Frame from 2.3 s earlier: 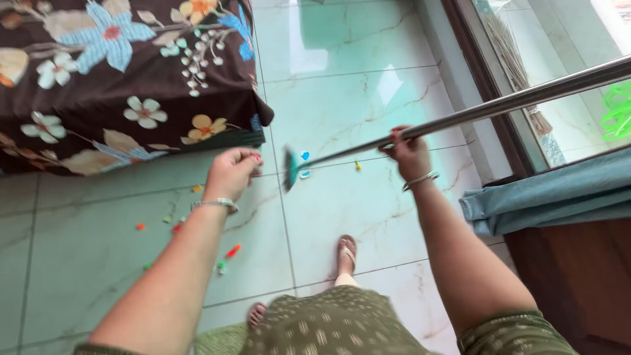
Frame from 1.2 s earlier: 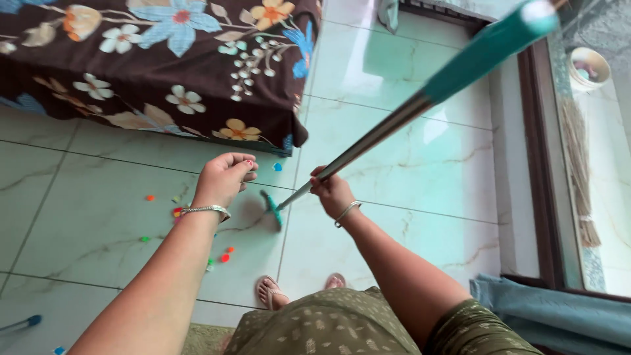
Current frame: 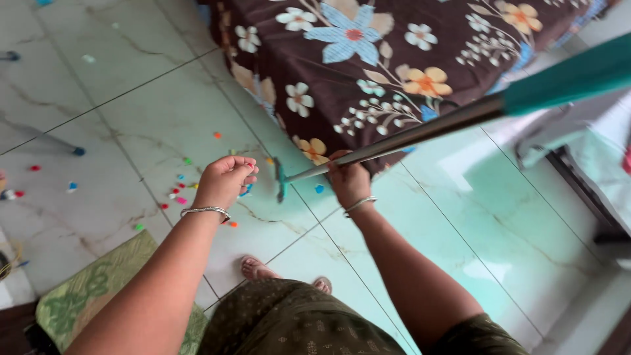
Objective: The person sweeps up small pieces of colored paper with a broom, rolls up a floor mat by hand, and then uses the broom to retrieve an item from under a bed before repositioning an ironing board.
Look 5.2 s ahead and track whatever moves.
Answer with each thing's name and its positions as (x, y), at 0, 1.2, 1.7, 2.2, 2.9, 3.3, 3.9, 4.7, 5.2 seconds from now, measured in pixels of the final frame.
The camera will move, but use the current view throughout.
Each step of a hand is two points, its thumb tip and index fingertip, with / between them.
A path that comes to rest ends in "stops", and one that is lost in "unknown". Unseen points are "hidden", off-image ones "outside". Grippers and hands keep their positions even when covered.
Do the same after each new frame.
teal broom with steel handle: (365, 154) (295, 61) (241, 45) (223, 107) (193, 134) (147, 68) (141, 46) (90, 2) (79, 131)
colored paper scraps: (179, 193) (179, 193) (206, 176) (212, 189) (212, 189) (179, 153) (149, 94) (140, 90) (106, 126)
left hand: (247, 167)/(254, 165) (154, 125)/(161, 123) (180, 173)/(182, 170) (195, 269)/(193, 262) (182, 280)/(184, 276) (165, 211)/(167, 208) (159, 170)/(161, 170) (120, 181)/(123, 179) (49, 258)/(55, 251)
right hand: (331, 166)/(332, 161) (271, 83)/(271, 81) (229, 77)/(226, 78) (222, 155)/(219, 152) (215, 171)/(209, 169) (164, 102)/(159, 100) (157, 79)/(152, 79) (104, 48)/(100, 45) (77, 172)/(77, 169)

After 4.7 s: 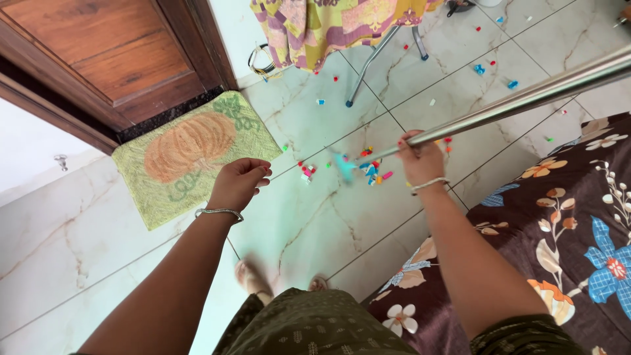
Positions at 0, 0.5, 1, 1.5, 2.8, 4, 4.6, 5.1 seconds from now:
teal broom with steel handle: (439, 132) (329, 125) (354, 104) (381, 116) (443, 123) (220, 156) (165, 146) (176, 143)
colored paper scraps: (367, 170) (335, 143) (308, 127) (340, 128) (381, 148) (394, 138) stops
left hand: (263, 169)/(268, 169) (210, 123)/(218, 124) (211, 99)/(220, 101) (263, 96)/(270, 98) (334, 103)/(339, 106) (165, 171)/(173, 169) (94, 198)/(74, 179) (140, 178)/(139, 168)
right hand: (399, 143)/(402, 140) (295, 125)/(298, 124) (323, 107)/(326, 107) (348, 113)/(351, 113) (412, 125)/(415, 123) (222, 152)/(214, 145) (162, 137)/(165, 143) (203, 112)/(202, 124)

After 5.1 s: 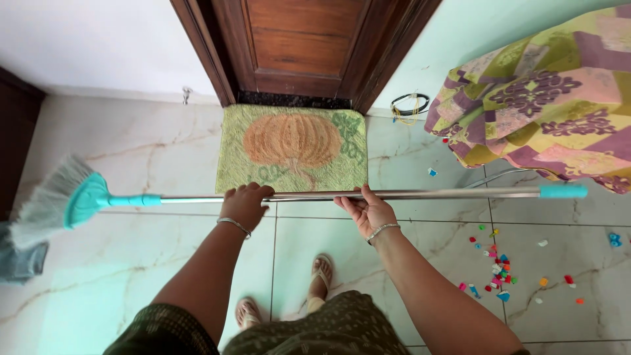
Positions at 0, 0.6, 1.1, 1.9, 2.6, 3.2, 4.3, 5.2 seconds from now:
teal broom with steel handle: (320, 196) (281, 213) (280, 194) (421, 171) (491, 121) (524, 89) (546, 69) (554, 39)
left hand: (267, 207)/(271, 195) (259, 219)/(263, 213) (273, 210)/(279, 196) (437, 194)/(446, 179) (522, 120)/(529, 109) (577, 77)/(582, 68) (597, 50)/(599, 42) (523, 72)/(517, 69)
right hand: (366, 185)/(356, 193) (314, 210)/(314, 198) (323, 219)/(326, 195) (520, 229)/(531, 214) (601, 161)/(614, 146) outside outside (582, 79)/(581, 67)

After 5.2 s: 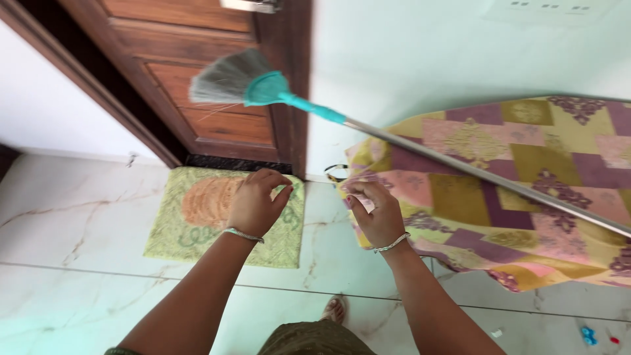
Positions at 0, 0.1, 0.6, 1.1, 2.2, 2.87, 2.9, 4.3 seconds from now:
left hand: (290, 189)/(287, 185) (255, 199)/(254, 195) (104, 260)/(109, 256) (105, 240)/(109, 237) (177, 242)/(180, 241) (195, 232)/(197, 232) (195, 232)/(198, 232) (172, 245)/(176, 245)
right hand: (350, 197)/(350, 186) (321, 206)/(321, 195) (209, 259)/(212, 250) (224, 221)/(227, 215) (271, 248)/(276, 243) (287, 258)/(307, 252) (287, 257)/(307, 251) (249, 246)/(264, 235)

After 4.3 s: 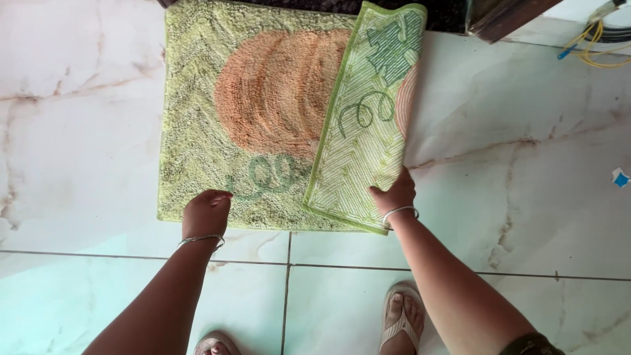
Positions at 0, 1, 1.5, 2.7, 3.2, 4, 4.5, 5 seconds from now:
green pumpkin floor mat: (294, 118) (252, 128) (262, 137) (150, 197) outside outside hidden hidden
left hand: (225, 201)/(230, 197) (180, 204)/(187, 201) (185, 205)/(195, 201) (141, 233)/(149, 228) outside unknown
right hand: (371, 188)/(401, 165) (302, 182)/(324, 163) (323, 181)/(337, 153) (218, 209)/(194, 180) (26, 246)/(18, 223) unknown

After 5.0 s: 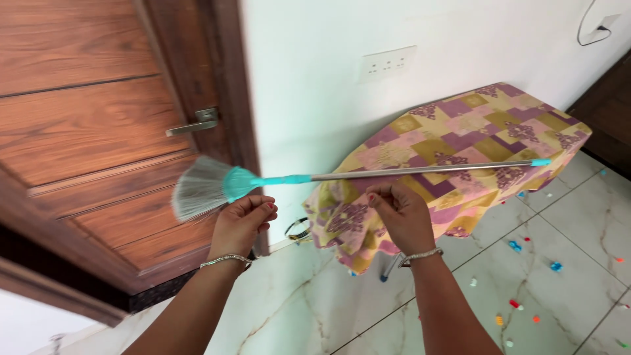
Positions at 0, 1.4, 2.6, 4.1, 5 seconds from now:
teal broom with steel handle: (370, 174) (363, 185) (375, 195) (212, 264) (204, 262)
left hand: (269, 204)/(273, 203) (276, 186)/(277, 187) (326, 189)/(328, 190) (148, 333)/(154, 296) (53, 349)/(67, 334)
right hand: (373, 197)/(371, 193) (399, 191)/(396, 175) (413, 187)/(417, 193) (199, 306)/(205, 293) (156, 292)/(155, 288)

